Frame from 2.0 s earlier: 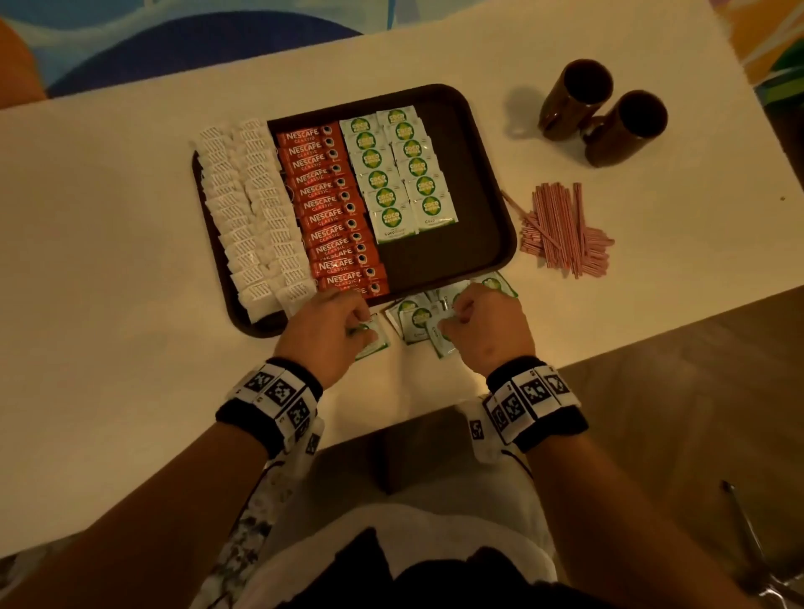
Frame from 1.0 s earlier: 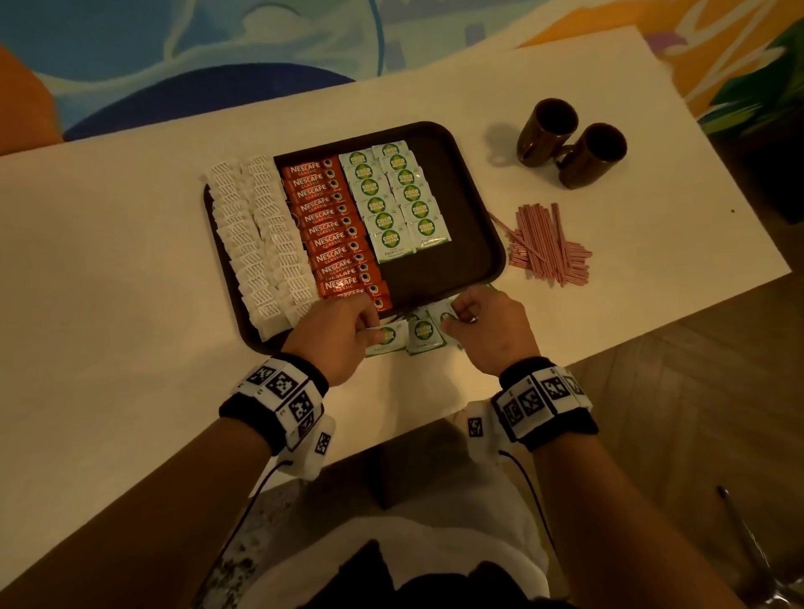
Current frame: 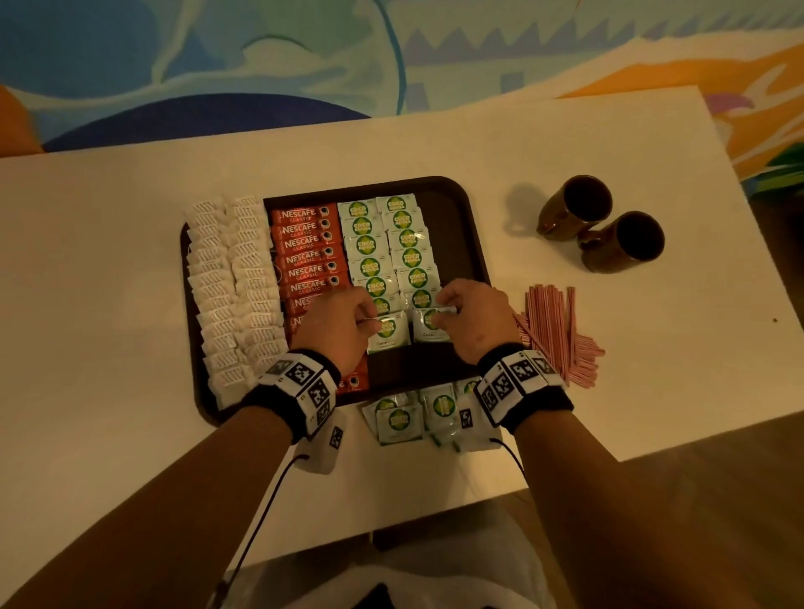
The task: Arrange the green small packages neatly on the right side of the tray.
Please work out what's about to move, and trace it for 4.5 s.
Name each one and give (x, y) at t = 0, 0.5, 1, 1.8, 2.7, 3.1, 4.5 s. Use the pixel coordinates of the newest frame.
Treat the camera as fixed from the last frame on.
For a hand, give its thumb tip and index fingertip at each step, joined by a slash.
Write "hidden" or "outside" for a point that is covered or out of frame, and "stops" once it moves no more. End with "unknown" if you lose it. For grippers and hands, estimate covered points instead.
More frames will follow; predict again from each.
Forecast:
green small packet: (400, 423) (400, 423) (400, 423) (400, 423) (401, 422) (386, 428) (393, 351)
green small packet: (441, 408) (441, 408) (441, 408) (441, 408) (438, 408) (446, 405) (431, 343)
left hand: (377, 324)/(376, 319) (393, 349)/(387, 322) (389, 349)/(386, 323) (384, 361)/(375, 326) (394, 442)/(394, 407) (379, 428)/(379, 421) (394, 365)/(392, 340)
right hand: (434, 317)/(436, 301) (433, 321)/(447, 290) (428, 317)/(443, 290) (460, 333)/(464, 312) (431, 424)/(459, 405) (456, 419)/(460, 408) (443, 331)/(450, 318)

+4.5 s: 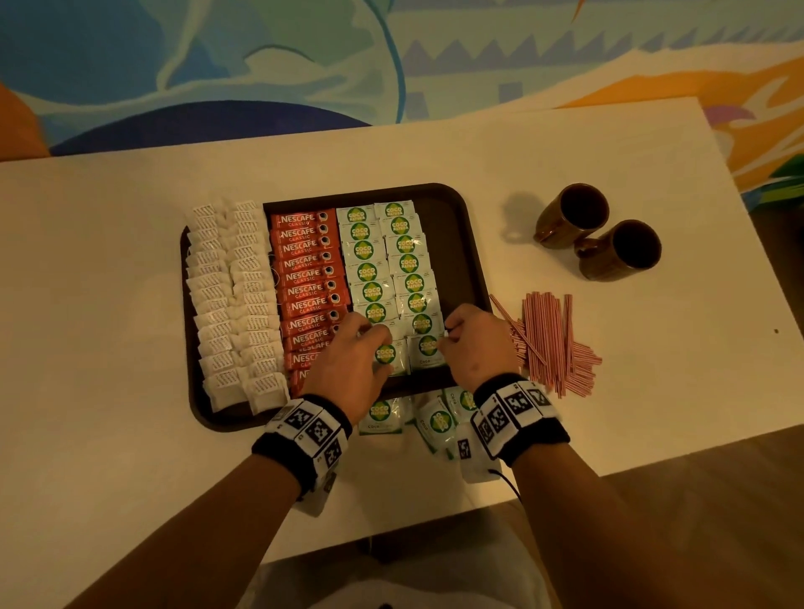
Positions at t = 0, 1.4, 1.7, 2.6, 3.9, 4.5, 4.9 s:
green small packet: (381, 414) (388, 415) (392, 425) (384, 445) (394, 367) (390, 366) (387, 366)
green small packet: (438, 422) (437, 420) (435, 420) (457, 420) (435, 359) stops
left hand: (389, 370)/(387, 345) (377, 426)/(397, 400) (380, 433)/(404, 397) (380, 459)/(377, 424) (389, 365)/(392, 349) (387, 369)/(392, 354) (391, 417)/(394, 410)
right hand: (439, 337)/(446, 324) (434, 434)/(452, 408) (427, 435)/(450, 409) (465, 423)/(468, 416) (441, 347)/(433, 341) (441, 348)/(436, 330) (483, 403)/(484, 395)

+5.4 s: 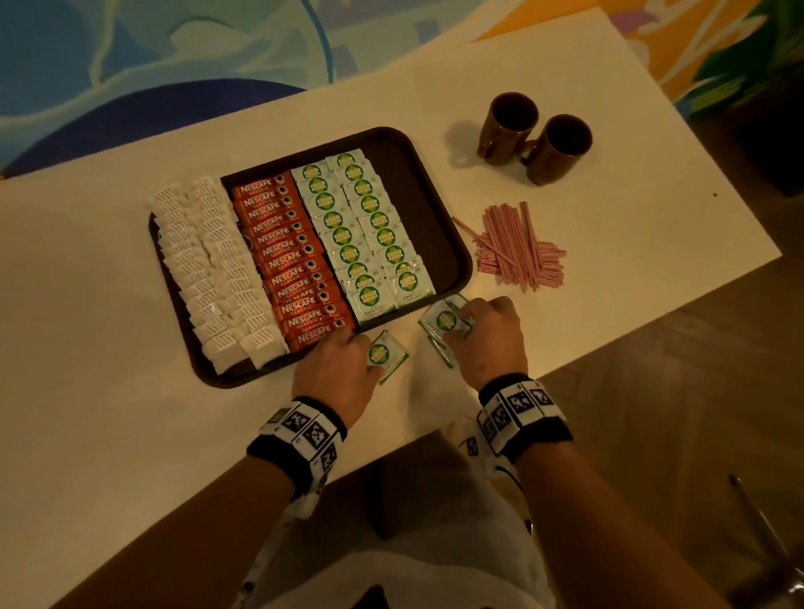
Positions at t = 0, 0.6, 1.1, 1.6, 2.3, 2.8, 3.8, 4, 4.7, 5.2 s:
green small packet: (384, 355) (365, 319) (349, 252) stops
green small packet: (445, 319) (443, 304) (399, 242) (391, 235) stops
green small packet: (446, 350) (446, 350) (446, 350) (446, 350) (446, 350) (446, 350) (446, 350) (451, 349) (414, 336) (363, 282)
green small packet: hidden hidden hidden hidden hidden hidden (463, 314) (478, 310) (460, 304) (420, 270)
left hand: (383, 364)/(368, 350) (361, 330)/(358, 315) (334, 248)/(336, 238) (337, 244)/(340, 234) (337, 246)/(334, 238) (336, 240)/(332, 227) (445, 343)/(437, 317) (441, 349)/(439, 318) (403, 333)/(405, 323) (350, 282)/(347, 271)
right hand: (448, 333)/(460, 317) (455, 303)/(457, 294) (407, 232)/(405, 224) (399, 219)/(393, 212) (392, 219)/(393, 213) (405, 216)/(408, 206) (467, 330)/(470, 314) (486, 314)/(480, 316) (474, 298)/(471, 286) (430, 252)/(417, 249)

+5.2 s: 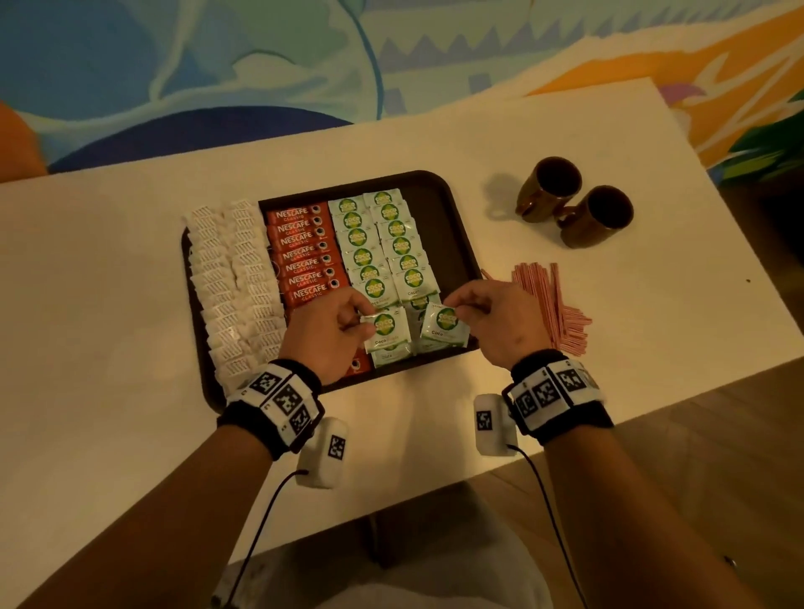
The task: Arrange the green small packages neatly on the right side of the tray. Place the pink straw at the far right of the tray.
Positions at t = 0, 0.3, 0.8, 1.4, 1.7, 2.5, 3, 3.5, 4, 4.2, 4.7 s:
green small packet: (445, 324) (434, 305) (423, 306) stops
bunch of pink straws: (538, 299) (538, 299) (538, 299) (538, 299) (538, 299) (532, 284) (527, 285) (513, 285) (518, 278) (517, 278) (548, 266)
left hand: (373, 328)/(372, 317) (368, 311)/(371, 301) (367, 311)/(369, 301) (370, 313)/(364, 303) (375, 315)/(367, 302) (385, 307)/(382, 304) (431, 302)/(430, 299) (433, 306)/(435, 305) (432, 310)/(435, 308) (433, 309)/(436, 309) (447, 311)/(449, 312)
right hand: (458, 307)/(445, 304) (441, 286)/(428, 287) (431, 280)/(417, 286) (426, 289)/(425, 278) (424, 294)/(428, 275) (517, 297)/(536, 286) (495, 292)/(559, 286) (504, 283)/(542, 277) (522, 288)/(532, 276) (524, 301)/(533, 278) (551, 275)/(554, 264)

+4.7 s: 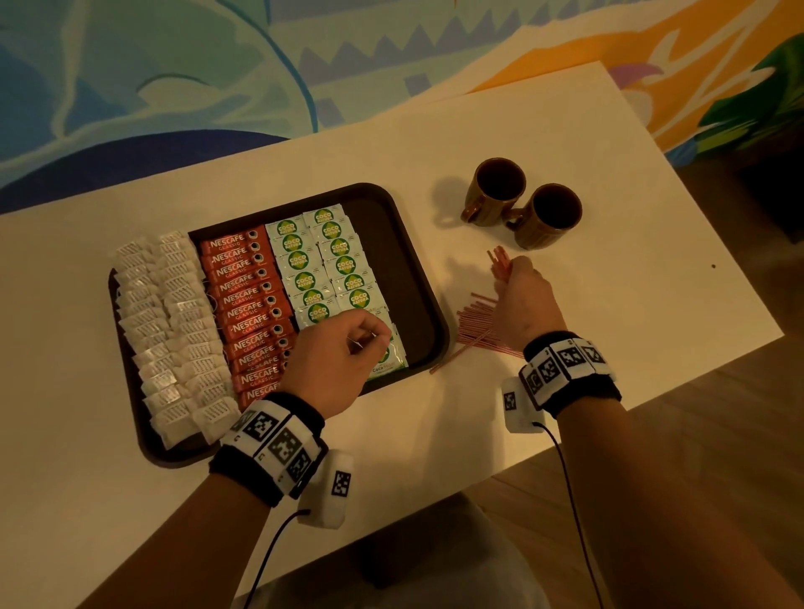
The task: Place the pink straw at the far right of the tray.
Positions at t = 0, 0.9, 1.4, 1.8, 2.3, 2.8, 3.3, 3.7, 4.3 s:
bunch of pink straws: (505, 271) (406, 258) (387, 250) (389, 243) (352, 258) (362, 260) (377, 211) (360, 211) (357, 217)
left hand: (386, 337)/(388, 338) (322, 246)/(405, 262) (307, 239)/(396, 247) (322, 231)/(366, 262) (343, 239)/(355, 201) (316, 234)/(310, 193) (282, 270)/(286, 246) (271, 276)/(277, 257) (262, 275)/(268, 257)
right hand: (501, 284)/(505, 272) (383, 253)/(376, 254) (364, 252)/(359, 250) (366, 249)/(359, 250) (337, 279)/(335, 290) (347, 267)/(347, 280) (378, 230)/(390, 228) (368, 231)/(380, 221) (372, 227)/(386, 207)

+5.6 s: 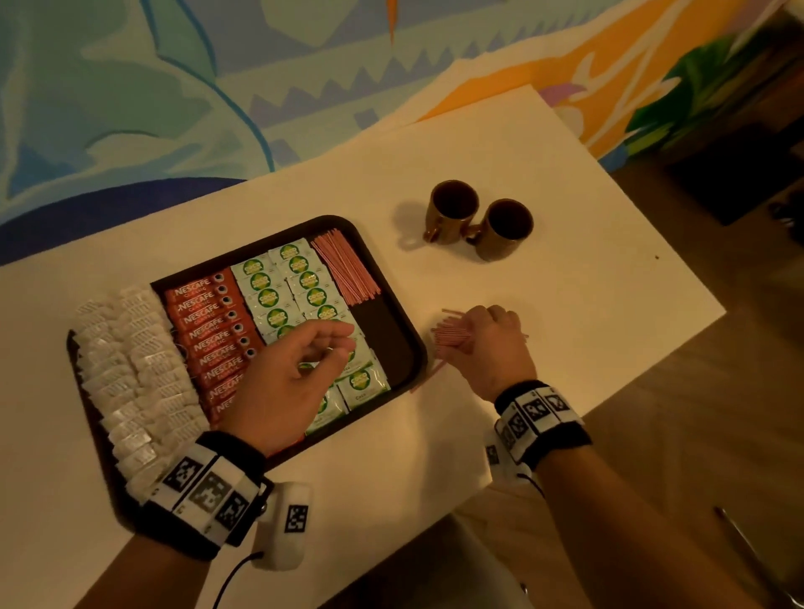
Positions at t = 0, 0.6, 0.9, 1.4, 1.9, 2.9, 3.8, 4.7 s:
bunch of pink straws: (460, 334) (463, 342) (469, 339) (492, 334) hidden hidden hidden (354, 260)
left hand: (345, 353)/(355, 332) (374, 374)/(385, 352) (439, 366)/(445, 340) (463, 357)/(471, 309) (461, 341)/(465, 332) (461, 342)/(458, 337) (457, 337)/(461, 336) (315, 258)/(379, 264)
right hand: (438, 349)/(462, 324) (455, 365)/(450, 357) (482, 346)/(479, 342) (475, 359)/(482, 307) (486, 345)/(481, 339) (478, 358)/(481, 354) (481, 348)/(475, 349) (335, 275)/(328, 261)

